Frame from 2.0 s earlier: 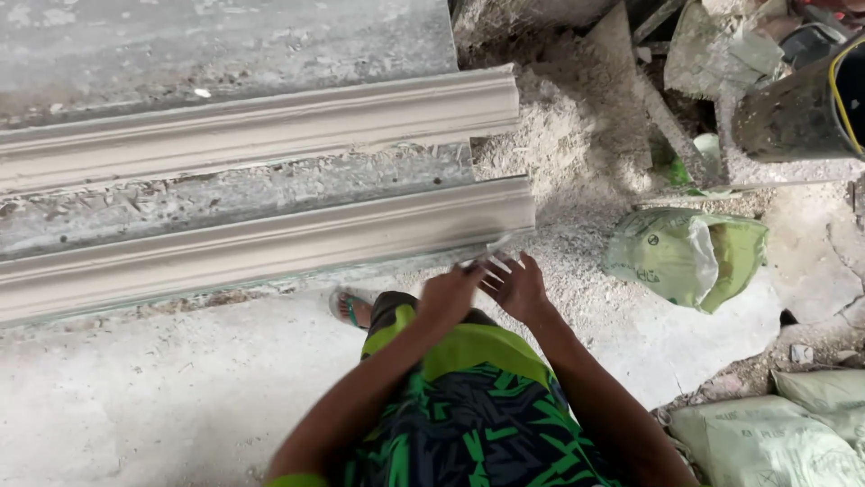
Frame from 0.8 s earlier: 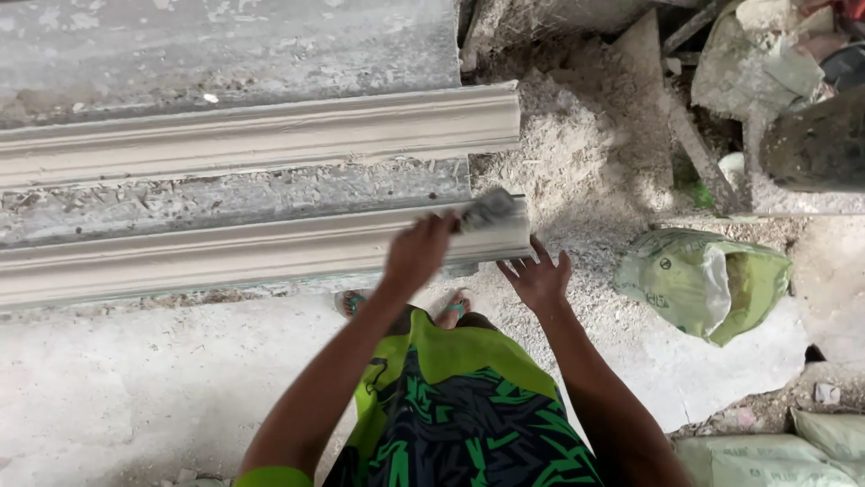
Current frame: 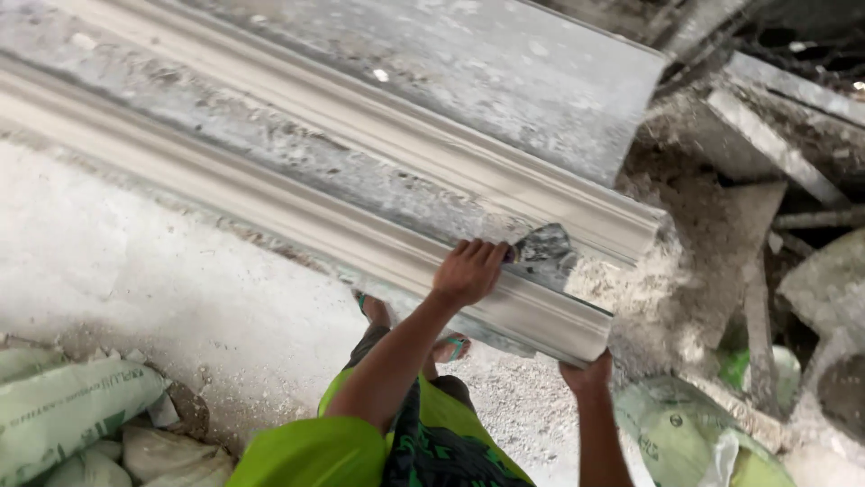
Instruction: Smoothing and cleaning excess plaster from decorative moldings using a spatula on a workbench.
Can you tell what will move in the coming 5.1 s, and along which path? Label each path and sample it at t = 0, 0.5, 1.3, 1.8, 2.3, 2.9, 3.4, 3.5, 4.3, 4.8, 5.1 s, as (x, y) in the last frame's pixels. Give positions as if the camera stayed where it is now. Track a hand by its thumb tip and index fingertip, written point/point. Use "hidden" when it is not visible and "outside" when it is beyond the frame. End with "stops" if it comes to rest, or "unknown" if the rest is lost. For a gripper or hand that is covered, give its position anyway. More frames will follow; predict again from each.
metal spatula with dark handle: (535, 246) (380, 314) outside outside outside outside outside outside outside outside outside
long white plaster molding: (284, 216) outside stops
left hand: (496, 264)/(500, 241) (368, 343)/(369, 317) outside outside outside outside outside outside outside outside outside
right hand: (601, 333)/(584, 318) (606, 294)/(615, 277) outside/(8, 255) outside outside outside outside outside outside outside outside

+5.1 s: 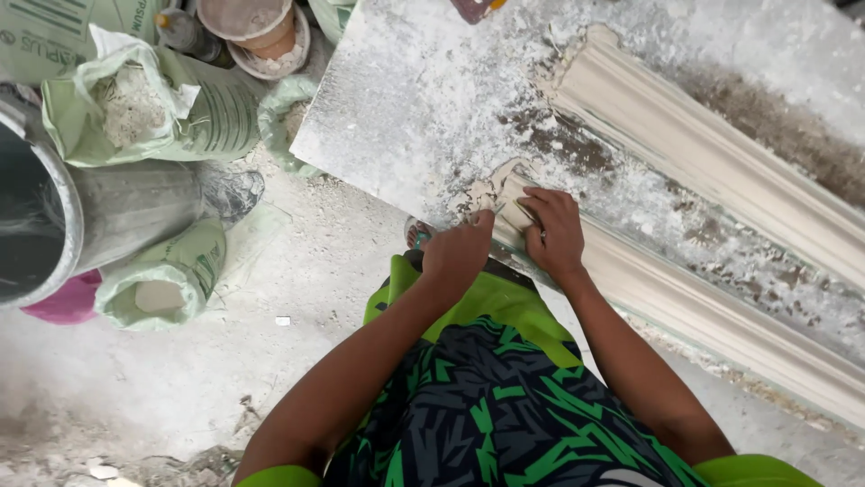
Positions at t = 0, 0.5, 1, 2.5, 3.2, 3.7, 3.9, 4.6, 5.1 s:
metal spatula with dark handle: (495, 210) (499, 203) (503, 196) (474, 239) (460, 205) (488, 209) (496, 206) (512, 144) (555, 98)
left hand: (476, 236)/(472, 223) (491, 224)/(489, 217) (482, 230)/(485, 208) (461, 260)/(458, 242) (456, 243)/(448, 224) (483, 231)/(476, 223) (485, 224)/(481, 217) (507, 168)/(498, 151) (533, 129)/(538, 104)
right hand: (538, 223)/(524, 200) (533, 231)/(527, 208) (536, 232)/(531, 211) (541, 229)/(536, 214) (540, 231)/(536, 216) (540, 231)/(536, 218) (539, 230)/(536, 214) (566, 249)/(566, 227) (643, 123)/(622, 131)

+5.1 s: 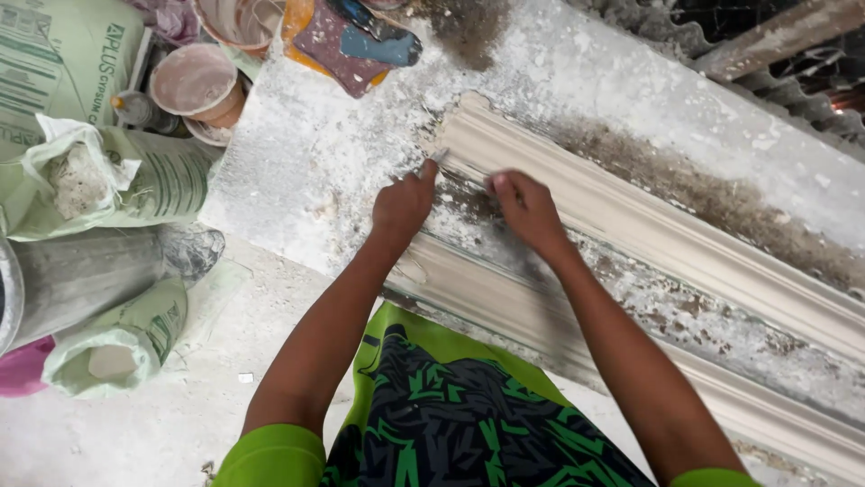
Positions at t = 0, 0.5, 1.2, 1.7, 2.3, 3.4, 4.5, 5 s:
metal spatula with dark handle: (437, 158) (441, 159) (441, 153) (437, 143) hidden (437, 123) (446, 127) hidden
left hand: (422, 186)/(423, 164) (431, 182)/(428, 171) (430, 174)/(428, 173) (424, 163)/(422, 159) (452, 143)/(449, 150) (446, 118)/(449, 103) (454, 135)/(453, 126) (455, 127)/(453, 119)
right hand: (499, 178)/(489, 184) (448, 120)/(447, 139) (477, 134)/(485, 136) (484, 138)/(485, 131) (490, 142)/(488, 133) (495, 140)/(490, 116) stops

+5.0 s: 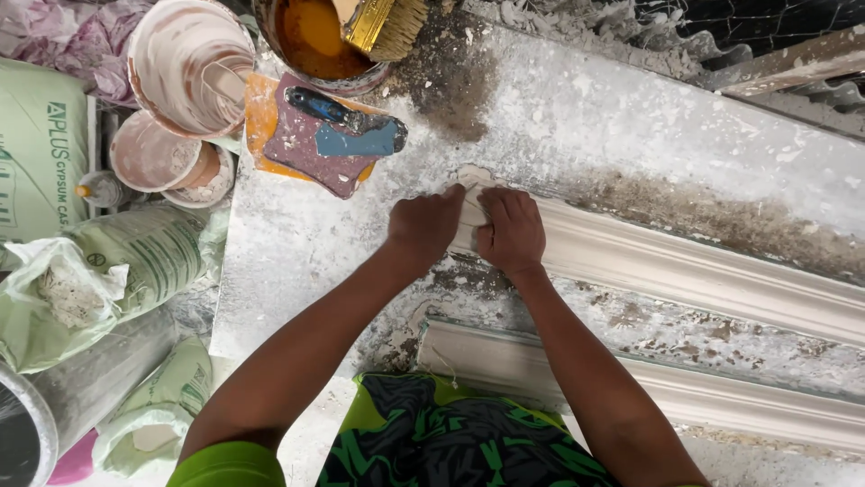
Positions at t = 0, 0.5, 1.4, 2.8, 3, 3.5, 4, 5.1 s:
metal spatula with dark handle: hidden hidden (446, 216) (584, 234) (604, 236) (584, 205) (492, 200) (664, 262)
left hand: (451, 209)/(447, 198) (445, 197)/(440, 188) (443, 235)/(437, 234) (551, 239)/(552, 212) (572, 245)/(569, 241) (578, 227)/(558, 193) (468, 208)/(460, 197) (644, 245)/(646, 245)
right hand: (490, 223)/(483, 198) (492, 225)/(486, 201) (494, 223)/(487, 200) (601, 252)/(587, 223) (632, 253)/(604, 229) (599, 221)/(596, 186) (669, 335)/(694, 310) (707, 395)/(719, 375)

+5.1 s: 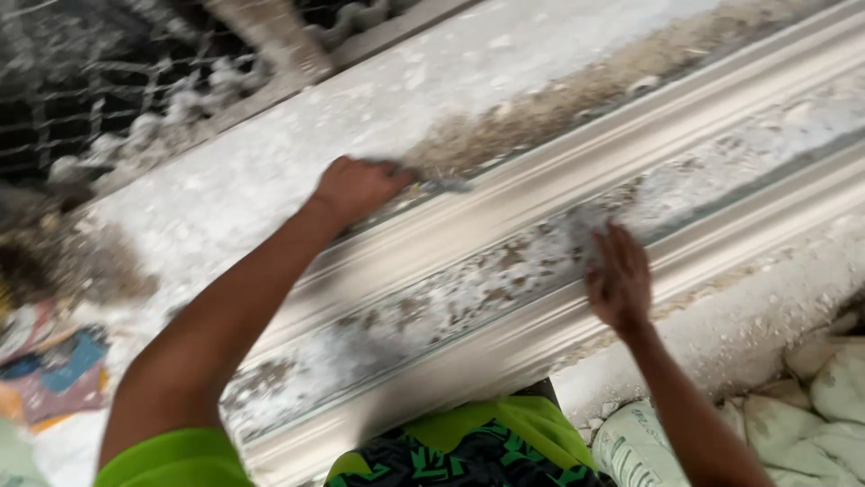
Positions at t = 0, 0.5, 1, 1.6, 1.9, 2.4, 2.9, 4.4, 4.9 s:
metal spatula with dark handle: (432, 181) (714, 49) (799, 24) outside outside outside outside (840, 320) (602, 383)
left hand: (392, 188)/(405, 181) (683, 51)/(677, 47) (786, 35)/(758, 27) outside outside outside outside outside/(838, 330) (642, 378)/(612, 386)
right hand: (593, 261)/(597, 230) (580, 295)/(578, 261) (839, 162)/(853, 125) outside outside outside outside outside (608, 236)/(580, 213)

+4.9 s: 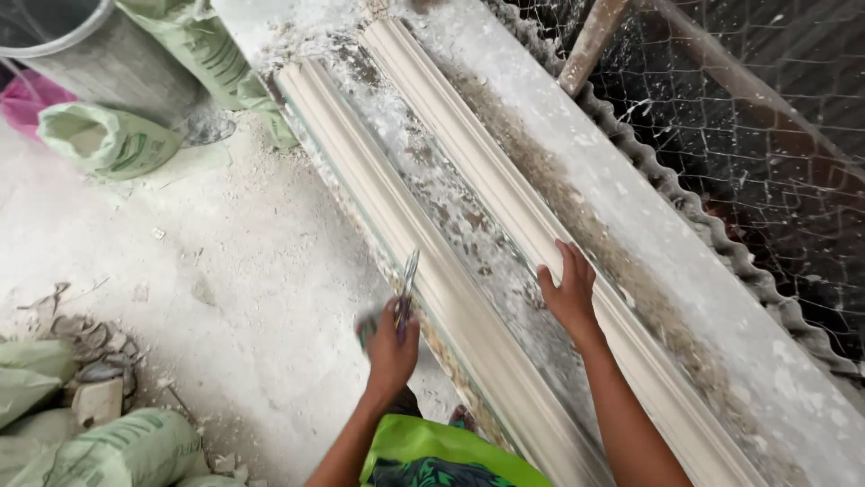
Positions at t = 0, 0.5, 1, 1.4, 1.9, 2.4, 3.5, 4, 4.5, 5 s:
metal spatula with dark handle: (407, 287) (418, 77) (397, 27) (378, 1) (420, 81) (496, 202) (628, 393) outside outside outside
left hand: (414, 323)/(401, 301) (433, 104)/(419, 88) (401, 50)/(392, 40) (383, 22)/(372, 15) (396, 74)/(407, 74) (468, 200)/(483, 204) (596, 382)/(589, 381) outside outside outside
right hand: (541, 269)/(558, 241) (512, 204)/(550, 194) (515, 213)/(553, 207) (512, 219)/(550, 215) (519, 281)/(554, 292) (470, 324)/(522, 358) (508, 395)/(548, 412) outside outside outside

